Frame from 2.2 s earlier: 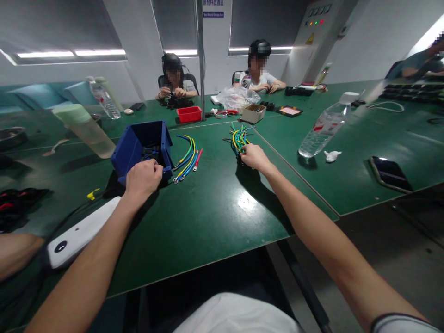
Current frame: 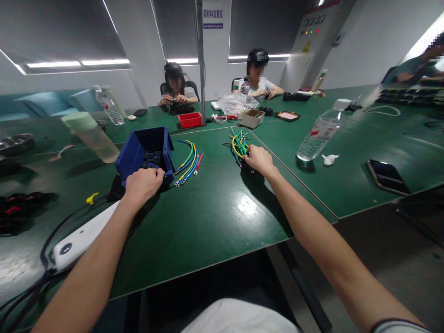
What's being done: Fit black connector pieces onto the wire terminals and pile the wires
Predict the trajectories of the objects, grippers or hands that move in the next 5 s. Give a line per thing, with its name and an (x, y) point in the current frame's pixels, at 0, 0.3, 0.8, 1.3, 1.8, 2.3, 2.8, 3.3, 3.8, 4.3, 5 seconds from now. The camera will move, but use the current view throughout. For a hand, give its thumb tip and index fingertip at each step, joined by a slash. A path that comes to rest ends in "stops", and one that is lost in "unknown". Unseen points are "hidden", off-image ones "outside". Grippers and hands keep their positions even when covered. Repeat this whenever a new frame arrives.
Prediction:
short red wire with ring terminal: (199, 164) (199, 164) (199, 164) (199, 164) (199, 164) (199, 163) (199, 164) (198, 166) (206, 177) (213, 172) (211, 170)
small black connector sleeve: hidden hidden (153, 163) (156, 164) (172, 168) (189, 176) (196, 188) (194, 187) (185, 184) (194, 180) (193, 178)
left hand: (161, 172)/(156, 179) (158, 172)/(159, 175) (153, 165)/(157, 160) (156, 164)/(157, 159) (171, 172)/(175, 167) (188, 181)/(190, 177) (195, 191)/(198, 190) (191, 189)/(195, 188) (187, 186)/(189, 185) (191, 185)/(192, 184) (190, 183)/(191, 183)
right hand: (244, 156)/(249, 153) (243, 150)/(250, 147) (238, 147)/(240, 146) (216, 167)/(217, 166) (203, 159)/(202, 156) (204, 161)/(199, 158) (205, 160)/(200, 158) (204, 164)/(201, 163) (215, 177)/(212, 176) (219, 168)/(222, 168) (221, 163)/(225, 164)

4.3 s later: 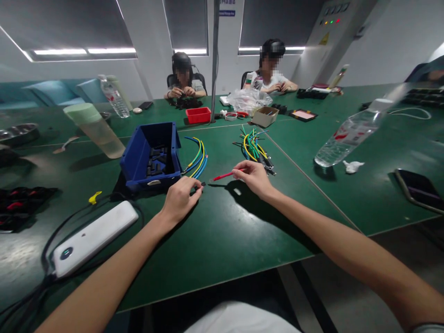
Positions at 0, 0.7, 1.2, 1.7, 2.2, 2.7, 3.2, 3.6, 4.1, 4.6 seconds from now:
short red wire with ring terminal: (225, 176) (223, 174) (224, 173) (222, 175) (222, 175) (221, 176) (223, 177) (223, 177) (222, 181) (222, 185)
left hand: (200, 189)/(201, 188) (200, 188)/(201, 188) (200, 188)/(201, 188) (200, 189)/(201, 189) (201, 190)/(201, 190) (201, 189)/(201, 191) (201, 190)/(201, 191) (202, 192)/(205, 192) (205, 191)/(209, 188) (209, 195)/(211, 190)
right hand: (232, 172)/(234, 172) (235, 168)/(239, 168) (236, 167)/(240, 168) (235, 169)/(239, 169) (234, 170)/(239, 170) (234, 171)/(239, 171) (235, 174)/(238, 171) (235, 174)/(239, 172) (231, 180)/(231, 175) (229, 184)/(227, 185)

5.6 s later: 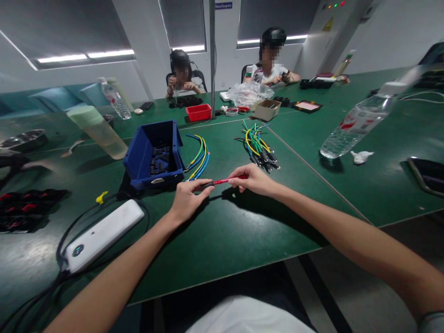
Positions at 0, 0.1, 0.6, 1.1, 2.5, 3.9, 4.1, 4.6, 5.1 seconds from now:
short red wire with ring terminal: (223, 181) (223, 181) (223, 185) (220, 186) (226, 184) (231, 169) stops
small black connector sleeve: (212, 184) (212, 184) (212, 186) (209, 186) (211, 185) (171, 155) hidden hidden hidden
left hand: (213, 189)/(214, 182) (213, 189)/(213, 183) (214, 191)/(214, 185) (214, 191)/(214, 183) (212, 189)/(214, 185) (176, 157)/(175, 151) (171, 155)/(172, 157) (166, 163)/(168, 158) (160, 147)/(155, 144)
right hand: (229, 183)/(227, 184) (229, 184)/(227, 184) (227, 187)/(227, 189) (227, 188)/(230, 190) (231, 187)/(235, 191) (238, 171)/(238, 173) stops

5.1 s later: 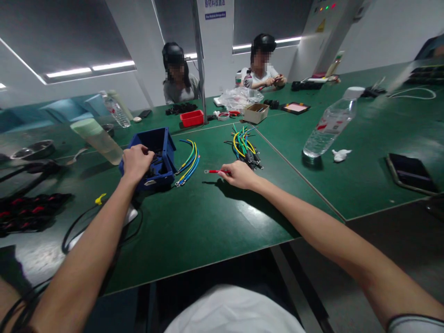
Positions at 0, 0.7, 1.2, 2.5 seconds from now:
short red wire with ring terminal: (216, 171) (215, 173) (212, 177) (210, 179)
small black connector sleeve: (151, 153) (199, 179) stops
left hand: (152, 152)/(148, 150) (198, 184)/(199, 182) (195, 185)/(196, 184) (193, 184)/(196, 182)

